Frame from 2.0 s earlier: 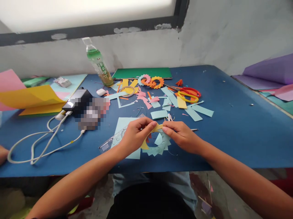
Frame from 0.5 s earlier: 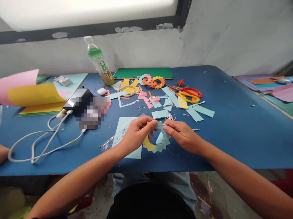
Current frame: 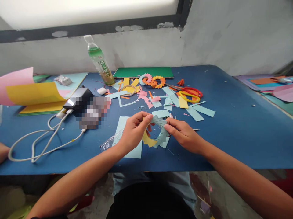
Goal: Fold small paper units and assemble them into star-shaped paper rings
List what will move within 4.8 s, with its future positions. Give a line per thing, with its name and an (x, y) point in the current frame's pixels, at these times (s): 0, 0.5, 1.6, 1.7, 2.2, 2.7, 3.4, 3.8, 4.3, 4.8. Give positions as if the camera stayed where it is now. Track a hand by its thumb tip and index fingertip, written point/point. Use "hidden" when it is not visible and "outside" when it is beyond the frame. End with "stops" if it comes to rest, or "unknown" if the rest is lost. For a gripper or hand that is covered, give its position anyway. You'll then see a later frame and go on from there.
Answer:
yellow and blue paper ring: (154, 132) (156, 139) (159, 134) (160, 135) (162, 139) (159, 139) (161, 127) (157, 127) (154, 124) (161, 110)
left hand: (154, 116)/(154, 123) (161, 124)/(158, 131) (157, 120)/(156, 127) (159, 122)/(158, 130) (159, 124)/(157, 136) (160, 125)/(157, 138) (156, 117)/(158, 130) (154, 114)/(157, 128) (149, 109)/(153, 123) (153, 116)/(151, 112)
right hand: (164, 125)/(169, 133) (163, 129)/(170, 137) (166, 125)/(171, 134) (165, 126)/(171, 136) (166, 125)/(172, 135) (165, 127)/(171, 137) (165, 123)/(165, 128) (162, 128)/(158, 127) (160, 124)/(159, 126) (161, 118)/(162, 115)

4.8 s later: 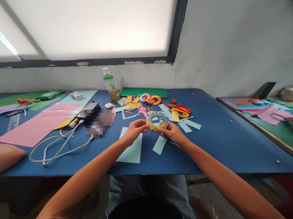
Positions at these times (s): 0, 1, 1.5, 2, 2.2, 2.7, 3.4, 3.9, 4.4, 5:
yellow and blue paper ring: (157, 121) (154, 131) (156, 124) (158, 124) (157, 126) (156, 125) (162, 122) (161, 117) (158, 118) (152, 132)
linked orange, pink and blue paper rings: (151, 99) (151, 99) (151, 99) (151, 99) (151, 99) (150, 98) (143, 115) (137, 137) (139, 137) (140, 132)
right hand: (157, 127)/(159, 126) (159, 131)/(155, 126) (164, 122)/(161, 119) (166, 119)/(163, 118) (164, 119)/(162, 120) (164, 118)/(161, 119) (169, 115)/(167, 115) (166, 110)/(166, 110) (163, 113)/(163, 112) (155, 126)/(153, 125)

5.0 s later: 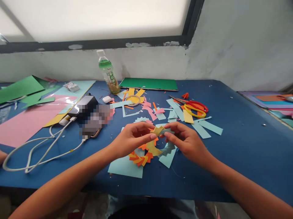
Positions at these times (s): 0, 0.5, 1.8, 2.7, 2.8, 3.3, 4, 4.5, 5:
yellow and blue paper ring: (161, 141) (159, 144) (161, 138) (162, 147) (161, 146) (163, 145) (166, 146) stops
linked orange, pink and blue paper rings: (143, 145) (143, 145) (143, 145) (141, 144) (141, 143) (146, 150) (150, 149) stops
left hand: (157, 136)/(157, 132) (156, 136)/(158, 140) (158, 144)/(158, 145) (143, 125)/(137, 122) (144, 125)/(138, 124) (155, 133)/(153, 131) (154, 135)/(154, 130) (155, 134)/(156, 130) (155, 138)/(157, 132)
right hand: (165, 134)/(162, 130) (163, 134)/(163, 134) (172, 125)/(171, 125) (165, 132)/(163, 128) (163, 133)/(162, 129) (164, 132)/(166, 127) (169, 130)/(172, 128) stops

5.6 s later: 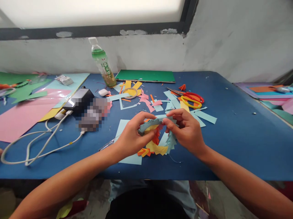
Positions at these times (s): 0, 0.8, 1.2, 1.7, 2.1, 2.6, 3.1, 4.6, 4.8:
yellow and blue paper ring: (160, 137) (159, 140) (161, 142) (162, 144) (160, 144) (160, 141) (161, 141) (170, 129) (170, 127)
linked orange, pink and blue paper rings: (147, 137) (149, 140) (149, 141) (149, 143) (149, 144) (149, 144) (151, 143) (153, 140) (153, 141)
left hand: (154, 130)/(155, 121) (158, 126)/(158, 121) (159, 126)/(159, 121) (156, 121)/(158, 122) (158, 124)/(161, 123) (159, 129)/(160, 123) (159, 130)/(159, 122) (160, 134)/(163, 118) (161, 140)/(163, 117)
right hand: (164, 121)/(167, 118) (162, 123)/(164, 119) (162, 124)/(165, 120) (163, 125)/(166, 121) (162, 128)/(164, 124) (163, 125)/(165, 121) (164, 123)/(166, 119) (169, 108)/(170, 106) (170, 104)/(172, 103)

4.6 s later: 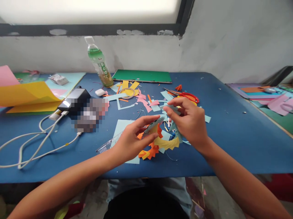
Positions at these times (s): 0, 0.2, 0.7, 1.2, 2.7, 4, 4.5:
yellow and blue paper ring: (167, 128) (167, 127) (167, 122) (166, 118) (162, 117) (160, 112) (152, 120)
linked orange, pink and blue paper rings: (150, 139) (150, 140) (149, 140) (148, 134) (149, 131) (149, 136) (148, 142)
left hand: (157, 134)/(160, 118) (158, 139)/(160, 117) (152, 135)/(159, 114) (153, 128)/(153, 109) (149, 122)/(153, 110) (149, 120)/(148, 108) (154, 127)/(151, 117)
right hand: (166, 108)/(167, 106) (167, 105)/(169, 103) (166, 98)/(167, 96) (164, 94)/(164, 93) (154, 90)/(152, 88) (159, 85)/(158, 84) (138, 99)/(138, 96)

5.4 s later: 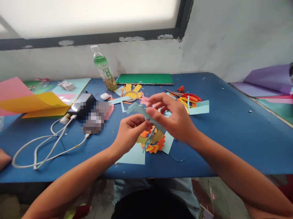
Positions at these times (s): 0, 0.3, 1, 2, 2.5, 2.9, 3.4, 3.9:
yellow and blue paper ring: (149, 125) (149, 124) (152, 128) (156, 138) (155, 139) (156, 139) (152, 135) (155, 136)
linked orange, pink and blue paper rings: (152, 139) (152, 138) (154, 138) (154, 132) (153, 134) (154, 131) (152, 144) (156, 144)
left hand: (153, 122)/(151, 126) (153, 122)/(152, 125) (147, 128)/(152, 124) (152, 148)/(149, 152) (148, 144)/(148, 149) (150, 144)/(150, 150) (146, 131)/(148, 117) (150, 130)/(154, 122)
right hand: (145, 114)/(146, 107) (153, 124)/(152, 119) (158, 128)/(159, 123) unknown

